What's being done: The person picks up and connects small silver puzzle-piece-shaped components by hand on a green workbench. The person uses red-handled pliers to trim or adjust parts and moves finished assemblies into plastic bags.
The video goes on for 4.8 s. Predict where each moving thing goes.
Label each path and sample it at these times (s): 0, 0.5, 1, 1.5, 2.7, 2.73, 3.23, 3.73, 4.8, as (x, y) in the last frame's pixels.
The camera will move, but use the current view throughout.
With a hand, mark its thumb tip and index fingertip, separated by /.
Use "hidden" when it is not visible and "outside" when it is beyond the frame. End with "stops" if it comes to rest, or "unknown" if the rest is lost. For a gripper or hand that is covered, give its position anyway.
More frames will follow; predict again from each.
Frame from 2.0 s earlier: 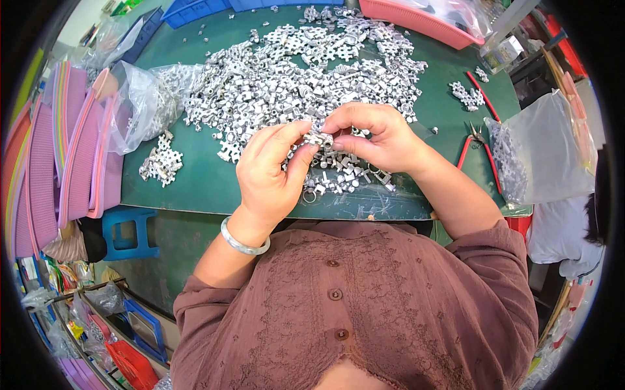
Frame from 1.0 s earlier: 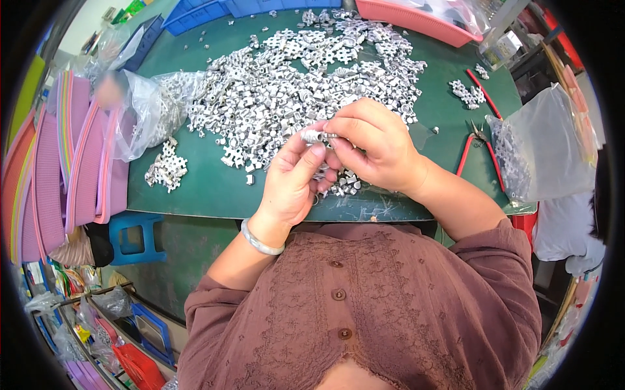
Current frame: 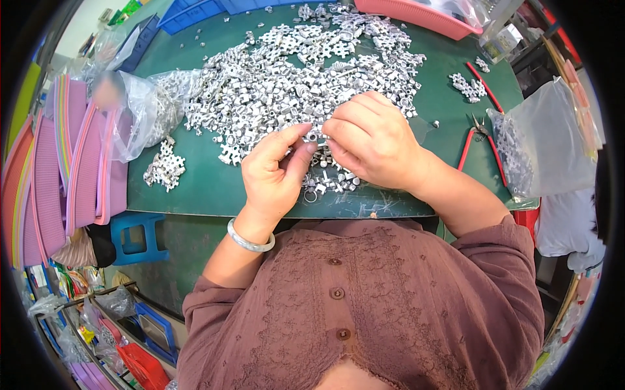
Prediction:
silver puzzle-shaped metal piece: (314, 136) (319, 128) (323, 130) (324, 131) (324, 131) (324, 132) (327, 134) (328, 134) (320, 153)
left hand: (310, 144)/(306, 126) (306, 139)/(305, 136) (305, 141)/(314, 142) (305, 144)/(316, 144) (311, 146)/(309, 136) (311, 146)/(308, 136) (320, 151)/(312, 136) (321, 153)/(312, 138) (307, 158)/(305, 150)
right hand: (334, 145)/(333, 129) (340, 116)/(330, 112) (337, 112)/(329, 111) (337, 111)/(330, 113) (339, 115)/(326, 112) (339, 115)/(327, 112) (339, 116)/(327, 113) (340, 117)/(327, 113) (341, 140)/(329, 138)

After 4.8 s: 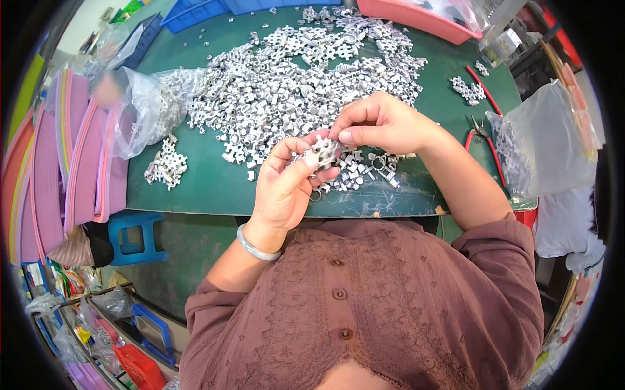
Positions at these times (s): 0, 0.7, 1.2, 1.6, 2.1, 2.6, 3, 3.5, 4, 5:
silver puzzle-shaped metal piece: (324, 151) (265, 171) (260, 168) hidden hidden hidden (297, 178) hidden hidden (300, 175)
silver puzzle-shaped metal piece: hidden hidden hidden (281, 118) (309, 134) (308, 142) (317, 138) (319, 135) (318, 136) (313, 137)
left hand: (311, 156)/(310, 148) (264, 158)/(267, 146) (261, 152)/(263, 144) (290, 127)/(285, 115) (305, 156)/(299, 141) (299, 154)/(291, 141) (298, 147)/(307, 145) (302, 153)/(303, 141) (303, 154)/(304, 141) (297, 150)/(299, 138)
right hand: (345, 139)/(333, 136) (276, 81)/(275, 77) (294, 82)/(292, 78) (296, 129)/(292, 116) (324, 128)/(320, 119) (328, 134)/(326, 126) (331, 123)/(321, 120) (334, 119)/(323, 117) (334, 123)/(325, 119) (331, 130)/(325, 125)

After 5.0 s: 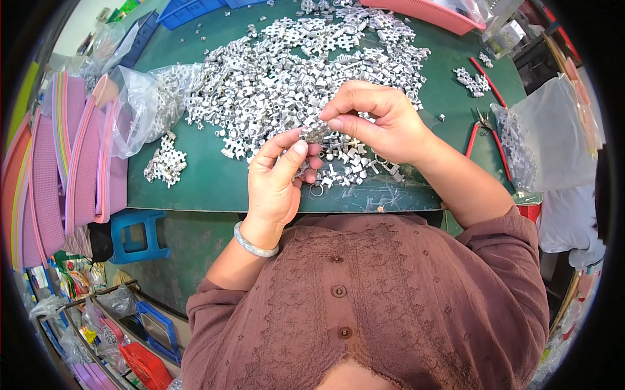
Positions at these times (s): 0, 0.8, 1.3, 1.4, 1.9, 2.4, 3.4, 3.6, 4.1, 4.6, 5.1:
silver puzzle-shaped metal piece: (302, 170) (300, 170) (284, 159) (284, 159) (286, 161) (292, 170) (226, 189) (231, 189) hidden hidden hidden
silver puzzle-shaped metal piece: (314, 131) (317, 132) (319, 133) (318, 134) (317, 138) (302, 140) (228, 178) (233, 179) hidden hidden hidden
silver puzzle-shaped metal piece: hidden hidden hidden hidden hidden hidden hidden hidden (274, 133) (290, 148) (303, 152)
left hand: (298, 145)/(301, 132) (296, 146)/(298, 133) (306, 151)/(298, 138) (308, 153)/(296, 134) (314, 156)/(303, 137) (286, 150)/(287, 139) (212, 165)/(215, 150) (218, 162)/(225, 156) (266, 148)/(258, 129) (281, 159)/(275, 141) (292, 164)/(293, 157)
right hand: (334, 123)/(327, 118) (338, 122)/(330, 118) (343, 124)/(333, 120) (342, 125)/(333, 121) (343, 129)/(335, 125) (337, 124)/(321, 103) (269, 138)/(275, 127) (267, 131)/(274, 123) (292, 131)/(295, 123) (324, 155)/(314, 139) (310, 134)/(320, 130)

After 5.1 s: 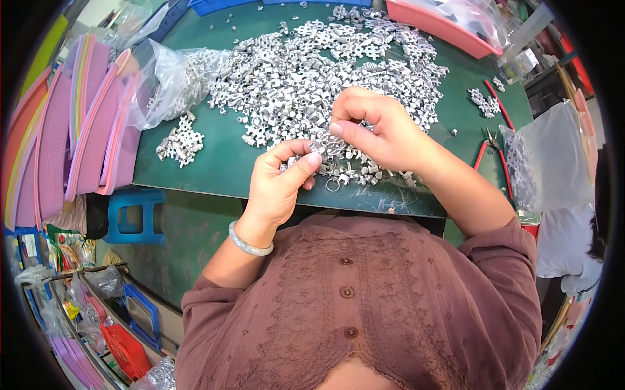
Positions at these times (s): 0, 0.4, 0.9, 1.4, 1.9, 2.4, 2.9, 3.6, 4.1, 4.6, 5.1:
silver puzzle-shaped metal piece: hidden (306, 174) (307, 171) (307, 170) (305, 169) (307, 171) (308, 169) (315, 173) (172, 123) hidden hidden
silver puzzle-shaped metal piece: hidden (308, 171) (309, 168) (309, 167) (307, 166) (307, 169) (310, 166) (321, 166) (174, 115) hidden hidden
silver puzzle-shaped metal piece: (327, 146) (325, 140) (325, 136) (328, 135) (326, 137) (328, 138) (328, 138) (328, 150) (174, 98) hidden hidden
pile of small silver metal parts: (330, 93) (330, 93) (330, 93) (330, 93) (330, 93) (330, 93) (330, 93) (330, 93) (330, 93) (330, 93) (325, 105)
left hand: (314, 156)/(315, 151) (303, 143)/(311, 142) (301, 137)/(315, 141) (302, 136)/(314, 140) (301, 141)/(309, 127) (306, 146)/(310, 126) (306, 145)/(311, 130) (311, 151)/(312, 146) (162, 101)/(161, 85) (210, 90)/(201, 83) (246, 81)/(221, 76)
right hand: (337, 129)/(346, 127) (338, 125)/(333, 127) (341, 119)/(335, 123) (344, 120)/(337, 121) (345, 128)/(340, 123) (347, 131)/(337, 116) (347, 132)/(335, 114) (345, 139)/(331, 122) (349, 125)/(341, 118) (315, 49)/(311, 45) (245, 65)/(245, 51)

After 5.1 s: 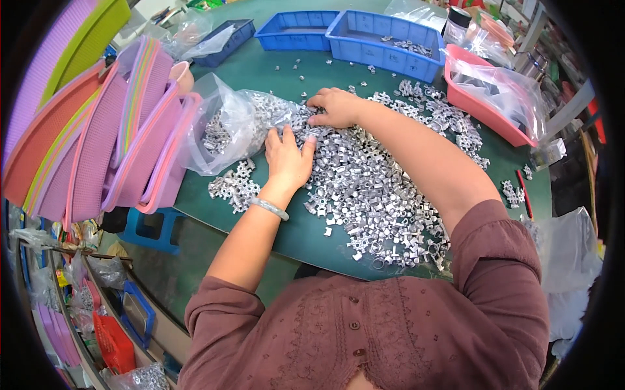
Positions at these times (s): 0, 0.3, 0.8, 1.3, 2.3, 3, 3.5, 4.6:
pile of small silver metal parts: (375, 175) (377, 178) (390, 177) (393, 171) (402, 177) (389, 180) (398, 179) (415, 183)
left hand: (310, 140)/(285, 126) (324, 142)/(302, 129) (392, 173)/(391, 152) (296, 140)/(289, 134) (377, 170)/(379, 163) (354, 135)/(349, 113) (367, 141)/(371, 129) (377, 179)/(384, 158)
right hand: (310, 122)/(310, 104) (324, 130)/(324, 118) (404, 168)/(399, 157) (416, 83)/(408, 78) (412, 153)/(403, 134) (382, 120)/(380, 102) (399, 131)/(387, 124) (440, 136)/(445, 133)

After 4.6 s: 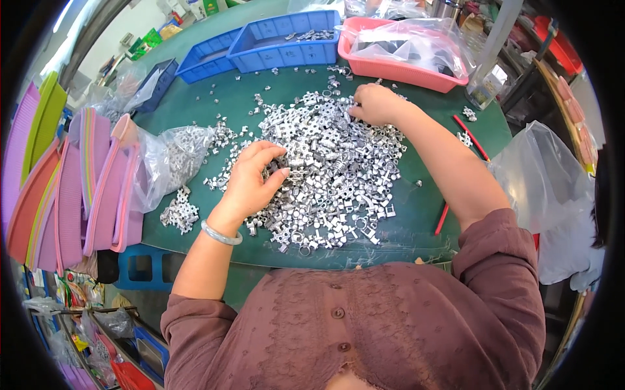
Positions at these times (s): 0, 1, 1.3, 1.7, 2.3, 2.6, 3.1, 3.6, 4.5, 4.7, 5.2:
silver puzzle-shaped metal piece: hidden (312, 108) (306, 176) (319, 190) (315, 196) (317, 193) (319, 195) (324, 201) stops
pile of small silver metal parts: (326, 166) (308, 167) stops
left hand: (282, 173)/(283, 153) (277, 185)/(272, 168) (299, 189)/(291, 173) (307, 200)/(304, 189) (306, 205)/(300, 196) (306, 201)/(306, 198) (301, 200)/(308, 199) (308, 213)/(313, 209) (307, 214)/(320, 215) (305, 211)/(318, 201) (307, 213)/(322, 208)
right hand: (353, 112)/(361, 106) (322, 112)/(323, 103) (317, 179)/(320, 170) (334, 191)/(333, 185) (333, 194)/(329, 186) (335, 192)/(326, 181) (338, 186)/(328, 177) (338, 189)/(328, 184) (336, 191)/(329, 192) stops

